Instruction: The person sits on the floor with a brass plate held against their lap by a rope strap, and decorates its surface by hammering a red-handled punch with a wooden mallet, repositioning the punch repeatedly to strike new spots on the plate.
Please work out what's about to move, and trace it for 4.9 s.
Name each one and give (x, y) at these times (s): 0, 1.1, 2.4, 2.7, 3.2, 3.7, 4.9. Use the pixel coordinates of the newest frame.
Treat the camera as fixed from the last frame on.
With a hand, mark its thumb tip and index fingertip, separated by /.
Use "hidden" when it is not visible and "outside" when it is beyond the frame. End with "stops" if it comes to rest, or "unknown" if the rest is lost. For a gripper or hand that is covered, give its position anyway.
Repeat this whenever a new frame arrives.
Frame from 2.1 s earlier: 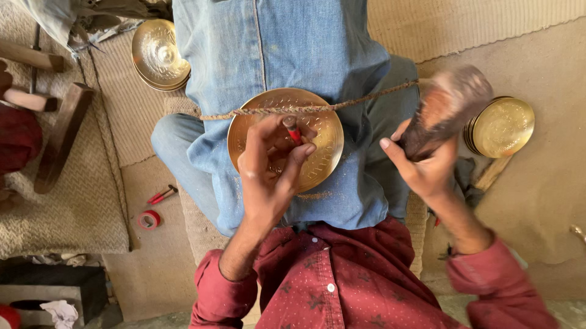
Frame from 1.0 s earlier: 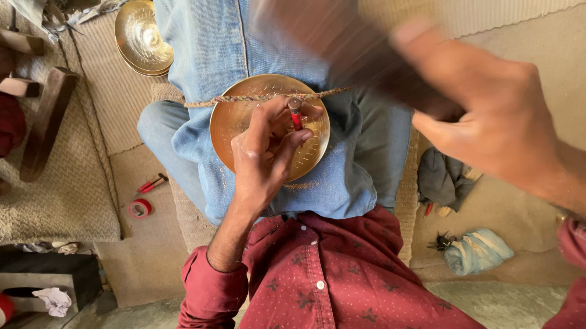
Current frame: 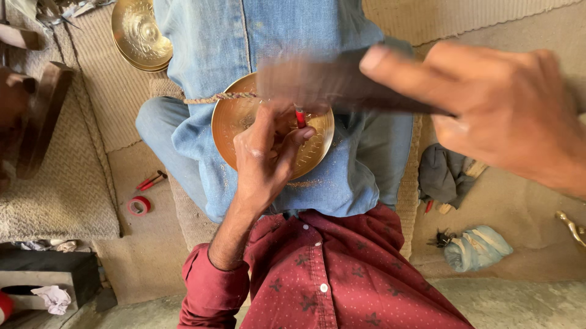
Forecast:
dark wooden mallet: (366, 84) (373, 58) (379, 94) (461, 55) (390, 64) (383, 97) (388, 77)
left hand: (307, 128)/(296, 100) (304, 132)/(292, 101) (306, 129)/(292, 108) (306, 139)/(297, 107) (302, 136)/(291, 106) (303, 136)/(295, 109) (305, 144)/(298, 109)
right hand: (446, 106)/(381, 58) (421, 117)/(413, 31) (431, 111)/(372, 67) (420, 102)/(459, 17) (408, 127)/(413, 37) (426, 112)/(380, 66) (423, 129)/(388, 79)

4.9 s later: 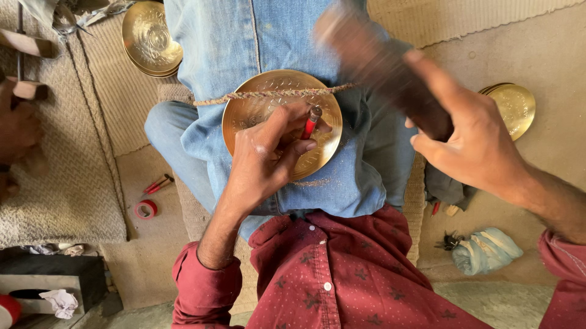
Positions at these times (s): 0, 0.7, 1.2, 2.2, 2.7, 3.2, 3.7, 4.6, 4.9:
red-handled metal punch: (310, 125) (311, 129) (309, 124) (303, 106) (304, 109) (307, 109) (309, 108) (301, 114) (303, 113)
dark wooden mallet: (392, 78) (392, 108) (405, 65) (474, 74) (508, 47) (386, 54) (377, 70) (373, 58) (360, 70)
left hand: (311, 144)/(304, 110) (313, 145)/(303, 124) (312, 141)/(305, 110) (313, 118)/(297, 86) (311, 121)/(302, 91) (310, 119)/(303, 93) (312, 121)/(305, 94) (312, 123)/(290, 95) (313, 119)/(295, 96)
right hand: (428, 130)/(392, 79) (433, 122)/(387, 82) (425, 124)/(440, 46) (413, 143)/(437, 109) (445, 102)/(507, 21) (434, 114)/(407, 44) (440, 107)/(418, 33) (427, 88)/(421, 18) (445, 92)/(381, 39)

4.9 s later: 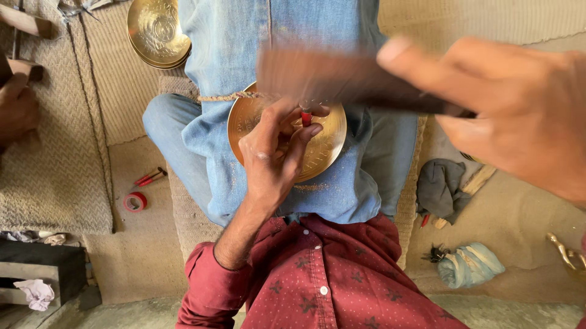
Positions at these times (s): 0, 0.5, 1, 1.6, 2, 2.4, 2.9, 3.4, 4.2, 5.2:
red-handled metal punch: (307, 118) (307, 115) (310, 122) (309, 124) (337, 158) (338, 165) stops
dark wooden mallet: (366, 80) (375, 63) (372, 92) (411, 94) (453, 162) (503, 221) (426, 177) (410, 174) (437, 176) (504, 168)
left hand: (315, 124)/(300, 100) (316, 125)/(302, 97) (312, 131)/(303, 112) (314, 139)/(308, 108) (328, 173)/(354, 148) (326, 178)/(360, 159) (327, 175)/(361, 156) (326, 170)/(360, 157) stops
right hand: (446, 108)/(391, 53) (438, 111)/(408, 25) (458, 106)/(378, 58) (419, 139)/(436, 93) (397, 191)/(427, 174) (425, 212)/(500, 204) (418, 204)/(455, 179) (426, 207)/(441, 180) (429, 200)/(438, 197) (437, 196)/(510, 164)

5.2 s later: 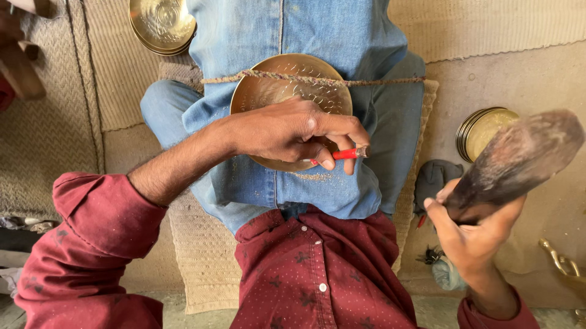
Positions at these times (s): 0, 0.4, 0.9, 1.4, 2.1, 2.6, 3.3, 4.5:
red-handled metal punch: (342, 154) (344, 154) (345, 154) (345, 155) (347, 154) (348, 154) (350, 154) (358, 144)
dark wooden mallet: (505, 167) (478, 179) (428, 165) (450, 165) (437, 165) (463, 163) (417, 164) (435, 152)
left hand: (331, 160)/(362, 148) (338, 164)/(366, 146) (329, 161)/(366, 147) (328, 161)/(363, 148) (334, 163)/(367, 146) (339, 166)/(370, 145) (336, 162)/(369, 144) (345, 154)/(379, 134)
right hand: (437, 194)/(512, 162) (438, 191)/(480, 180) (422, 197)/(461, 169) (436, 189)/(454, 174) (433, 196)/(471, 164) (436, 189)/(483, 163) (435, 188)/(447, 164) (439, 188)/(469, 152)

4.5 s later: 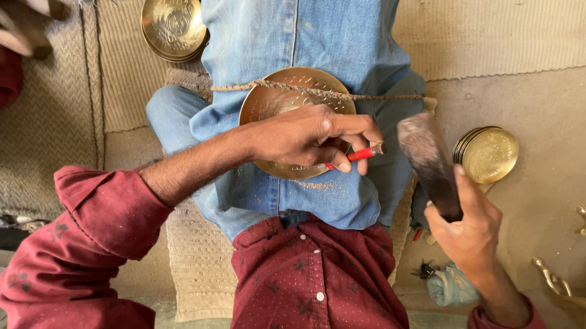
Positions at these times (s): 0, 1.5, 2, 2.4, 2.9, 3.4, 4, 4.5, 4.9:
dark wooden mallet: (432, 167) (475, 172) (428, 164) (531, 207) (427, 169) (497, 167) (506, 165) (538, 201) (461, 173)
left hand: (346, 165)/(380, 147) (346, 170)/(378, 155) (351, 167)/(383, 146) (352, 172)/(377, 146) (348, 172)/(383, 154) (346, 171)/(381, 155) (345, 172)/(378, 155) (351, 168)/(381, 150) (360, 173)/(388, 162)
right hand: (436, 202)/(466, 168) (443, 197)/(468, 176) (432, 204)/(451, 164) (475, 205)/(544, 193) (439, 208)/(460, 182) (443, 202)/(503, 158) (448, 196)/(486, 167) (478, 196)/(514, 184) (432, 193)/(487, 158)

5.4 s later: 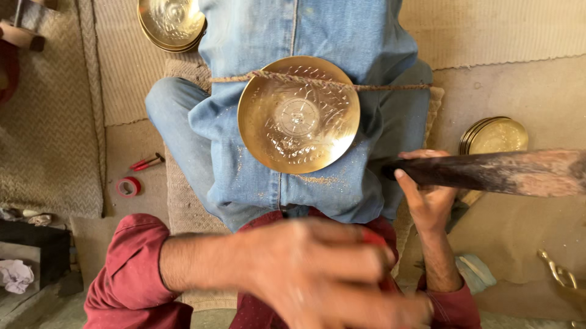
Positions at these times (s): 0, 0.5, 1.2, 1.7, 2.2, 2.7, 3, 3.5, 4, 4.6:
red-handled metal punch: (373, 239) (357, 129) (366, 145) (366, 145) (367, 146) (365, 147) (366, 142) (319, 119) (318, 121) (320, 126)
dark wooden mallet: (490, 172) (510, 167) (537, 213) (491, 156) (465, 155) (440, 156) (495, 166) (464, 133) (467, 88) (389, 105)
left hand: (371, 313)/(397, 317) (354, 149)/(370, 110) (354, 160)/(387, 136) (354, 158)/(388, 134) (355, 157)/(390, 135) (355, 158)/(390, 136) (355, 157)/(377, 135) (329, 137)/(317, 96) (326, 140)/(315, 102) (324, 142)/(319, 106)
right hand: (400, 173)/(422, 154) (433, 203)/(481, 179) (487, 197)/outside (464, 182)/(494, 165) (461, 188)/(502, 149) (476, 181)/(480, 152) (471, 183)/(486, 160) (389, 164)/(399, 157) (429, 150)/(461, 121) (440, 137)/(396, 84)

